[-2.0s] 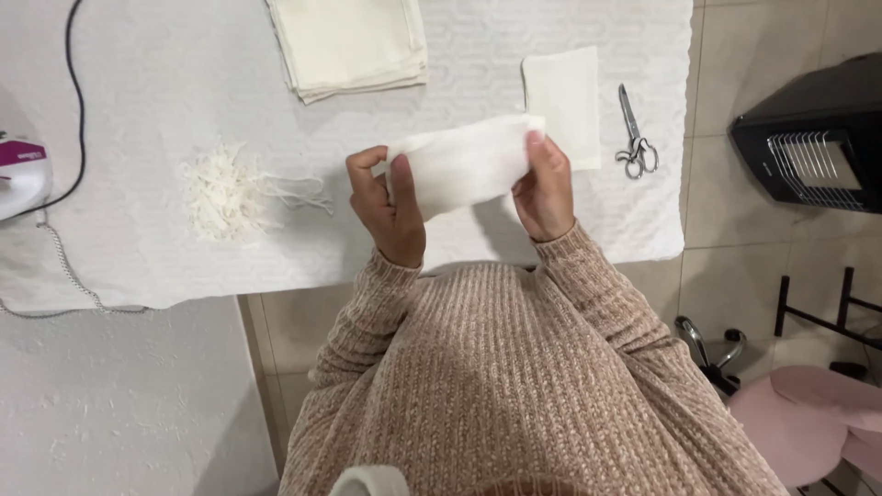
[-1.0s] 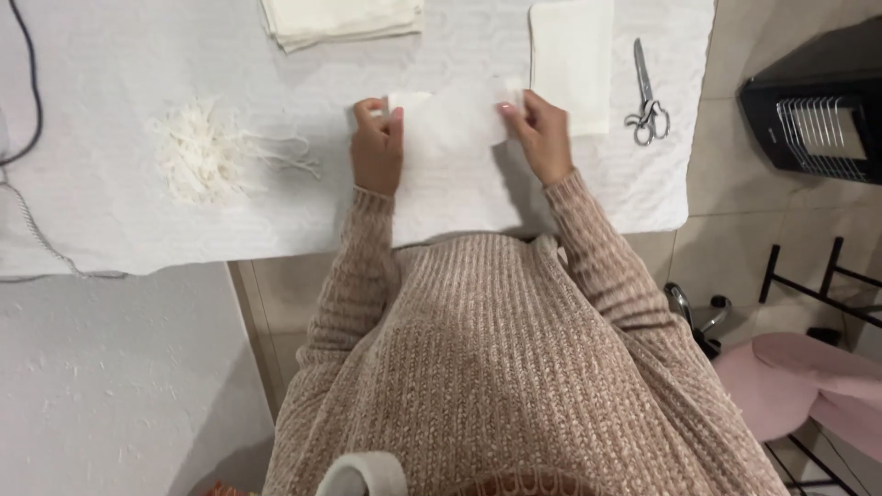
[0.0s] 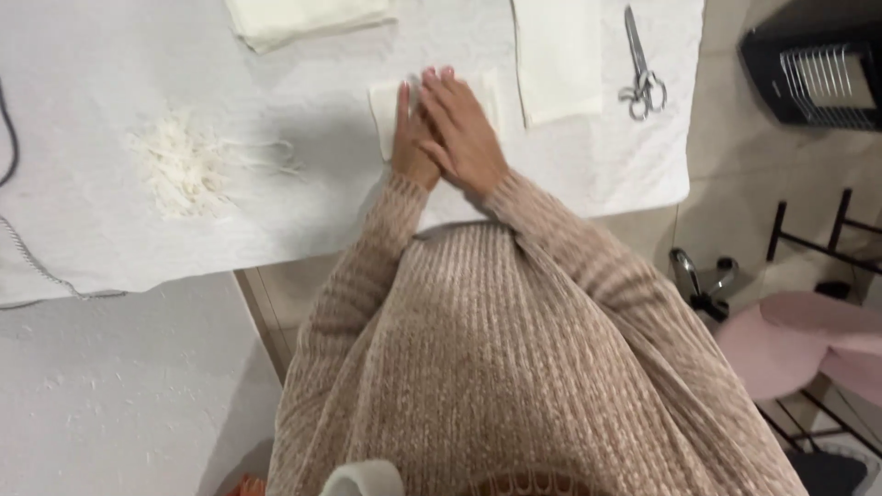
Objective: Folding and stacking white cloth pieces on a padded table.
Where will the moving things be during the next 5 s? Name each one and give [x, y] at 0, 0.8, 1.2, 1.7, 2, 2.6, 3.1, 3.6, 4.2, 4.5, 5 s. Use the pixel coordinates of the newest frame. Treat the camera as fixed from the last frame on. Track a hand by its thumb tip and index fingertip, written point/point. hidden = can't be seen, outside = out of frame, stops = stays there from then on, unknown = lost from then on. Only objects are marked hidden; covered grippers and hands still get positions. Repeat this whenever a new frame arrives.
white cloth piece: [436, 116] [443, 127] [586, 56] [568, 48] [555, 72] stops
white cloth piece: [311, 11] [311, 11] [311, 11] [311, 11] [311, 11] outside [366, 9] [394, 85] [423, 145] [435, 193] [460, 208]
left hand: [468, 118]/[458, 75] [386, 105]/[384, 98] outside/[527, 6] outside outside outside [393, 32]/[387, 13] [381, 73]/[377, 43] [425, 133]/[411, 129] [438, 181]/[426, 162] [469, 207]/[448, 197]
right hand: [415, 139]/[421, 83] [472, 104]/[471, 79] [607, 115]/[591, 116] [563, 116]/[548, 96] [524, 57]/outside [503, 108]/[500, 101] [390, 3]/outside [439, 45]/[440, 16] [417, 108]/[432, 95] [441, 161]/[451, 164] [464, 169]/[486, 184]

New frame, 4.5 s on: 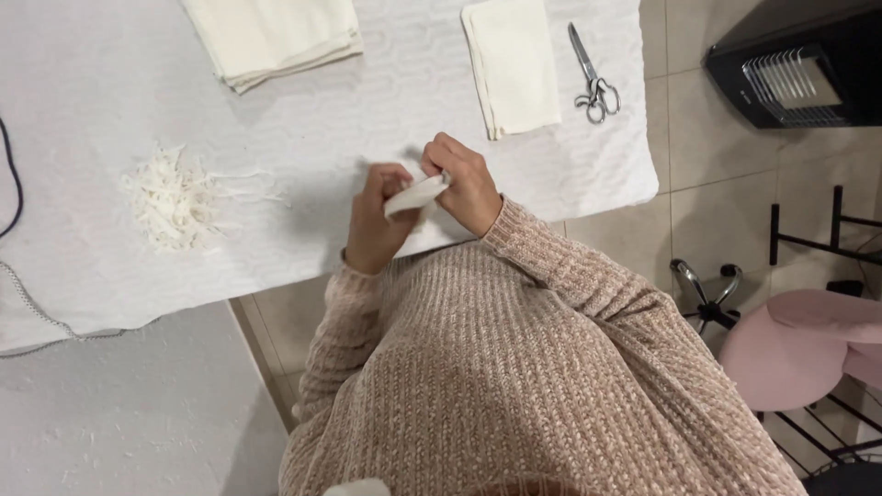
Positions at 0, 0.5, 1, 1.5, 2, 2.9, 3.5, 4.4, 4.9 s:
white cloth piece: [416, 196] [438, 203] [401, 217] [367, 226] [394, 192] [388, 210] [351, 201] [365, 201] [364, 200]
left hand: [422, 190]/[409, 173] [449, 208]/[430, 201] [390, 202]/[366, 189] [377, 177]/[363, 173] [402, 205]/[397, 194] [397, 214]/[407, 174] [339, 184]/[349, 169] [351, 161]/[361, 150] [353, 155]/[359, 157]
right hand: [423, 172]/[433, 173] [445, 177]/[466, 188] [409, 207]/[421, 190] [372, 217]/[381, 211] [410, 157]/[420, 149] [424, 185]/[390, 161] [378, 169]/[380, 142] [402, 208]/[385, 202] [417, 197]/[388, 192]

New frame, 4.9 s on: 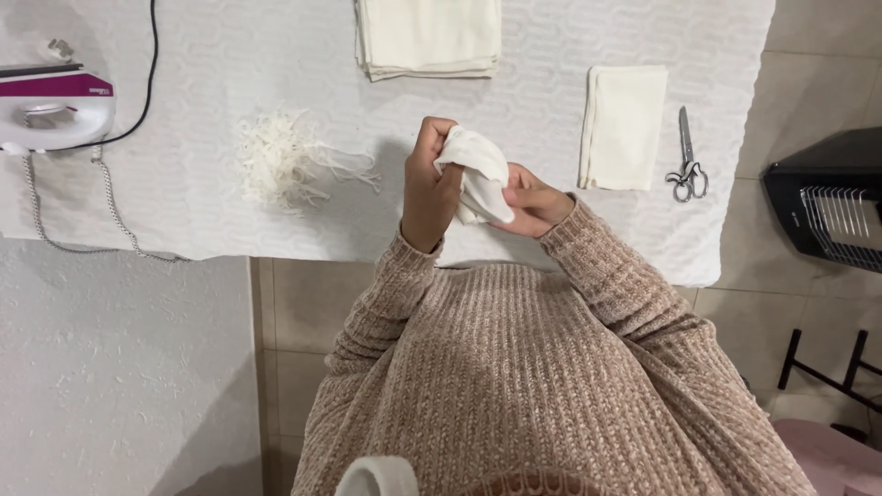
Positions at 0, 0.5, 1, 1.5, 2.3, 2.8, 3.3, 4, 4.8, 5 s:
white cloth piece: [477, 169] [485, 169] [463, 173] [459, 163] [471, 155] [507, 155] [455, 150] [484, 148] [494, 147] [492, 138]
left hand: [462, 136]/[464, 140] [487, 198]/[477, 170] [408, 164]/[412, 155] [377, 149]/[390, 138] [410, 129]/[413, 119] [491, 196]/[485, 222] [364, 110]/[372, 99] [398, 110]/[404, 98] [445, 112]/[480, 113] [443, 124]/[456, 109]
right hand: [501, 192]/[472, 182] [493, 177]/[473, 153] [511, 147]/[505, 135] [519, 131]/[498, 137] [507, 165]/[519, 90] [542, 111]/[537, 105] [534, 130]/[537, 125] [568, 129]/[562, 120] [539, 177]/[529, 175] [553, 176]/[549, 167]

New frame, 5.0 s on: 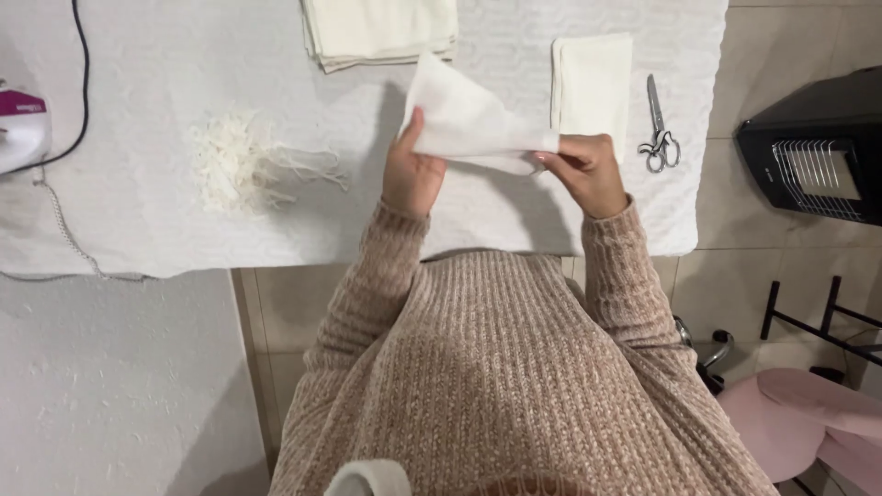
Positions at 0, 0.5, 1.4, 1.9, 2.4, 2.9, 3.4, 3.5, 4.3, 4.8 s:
white cloth piece: [469, 121] [463, 171] [456, 172] [458, 174] [461, 176] [506, 168] [485, 179] [485, 181] [471, 171] [448, 182]
left hand: [416, 110]/[429, 92] [428, 148]/[418, 151] [491, 175]/[495, 141] [495, 179]/[481, 136] [494, 169]/[484, 125] [489, 149]/[486, 141] [440, 141]/[453, 147] [442, 144]/[454, 154] [487, 123]/[477, 123] [409, 179]/[405, 184]
right hand: [535, 157]/[530, 148] [509, 161]/[512, 164] [499, 164]/[508, 178] [490, 158]/[501, 154] [501, 157]/[513, 155] [515, 177]/[541, 161] [514, 193]/[522, 197] [509, 200]/[520, 205] [528, 166]/[528, 156] [445, 156]/[459, 109]

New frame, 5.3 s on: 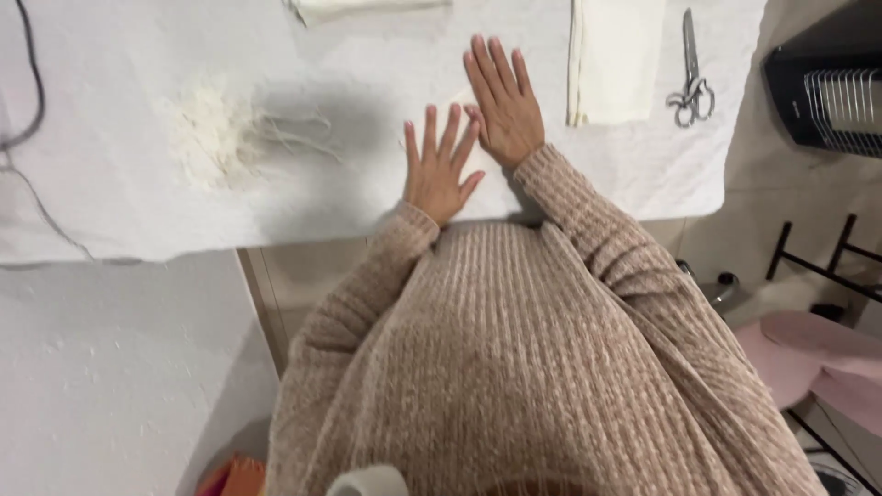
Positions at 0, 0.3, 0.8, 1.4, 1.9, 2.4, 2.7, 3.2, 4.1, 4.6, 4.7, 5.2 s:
white cloth piece: [459, 138] [466, 127] [551, 75] [636, 42] [628, 48] [636, 36] [617, 52] stops
white cloth piece: [367, 6] [367, 6] [367, 6] [367, 6] [367, 6] [367, 6] [367, 6] outside [479, 121] [472, 104] [470, 101] [481, 103]
left hand: [489, 169]/[474, 120] [443, 144]/[407, 93] [494, 70]/[491, 53] outside [605, 1]/outside outside outside outside [483, 165]/[486, 163] [502, 171]/[502, 166] [503, 166]/[502, 164] [495, 109]/[491, 83]
right hand: [462, 100]/[467, 51] [482, 95]/[485, 48] [599, 89]/[617, 80] [595, 123]/[598, 112] [593, 128]/[599, 109] [614, 63]/[632, 17] [565, 38]/outside [570, 46]/[573, 2] [532, 149]/[538, 139] [525, 175]/[532, 144] [520, 161]/[527, 135] [495, 129]/[504, 129]

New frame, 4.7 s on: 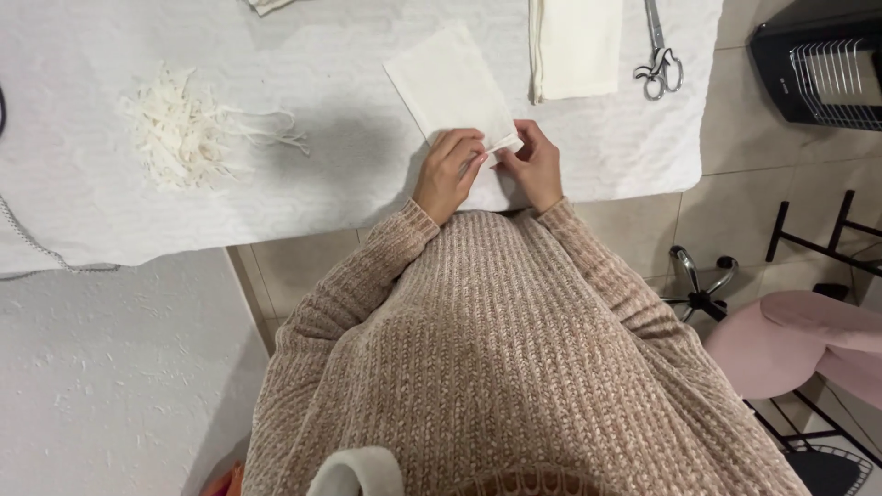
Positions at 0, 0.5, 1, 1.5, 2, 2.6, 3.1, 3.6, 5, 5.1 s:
white cloth piece: [451, 91] [459, 89] [477, 82] [476, 101] [459, 106] [485, 133] [479, 153] [489, 129] [485, 109] [483, 116]
left hand: [484, 153]/[483, 150] [473, 94]/[467, 65] [474, 92]/[469, 93] [480, 87]/[465, 101] [483, 75]/[452, 50] [491, 135]/[472, 121] [497, 127]/[484, 93] [480, 173]/[484, 162] [474, 105]/[466, 91] [468, 104]/[468, 103]
right hand: [501, 149]/[507, 122] [473, 114]/[481, 112] [476, 95]/[492, 105] [481, 83]/[491, 78] [458, 127]/[478, 129] [479, 90]/[507, 96] [469, 154]/[494, 160] [506, 103]/[495, 78] [487, 121]/[505, 96] [478, 111]/[503, 93]

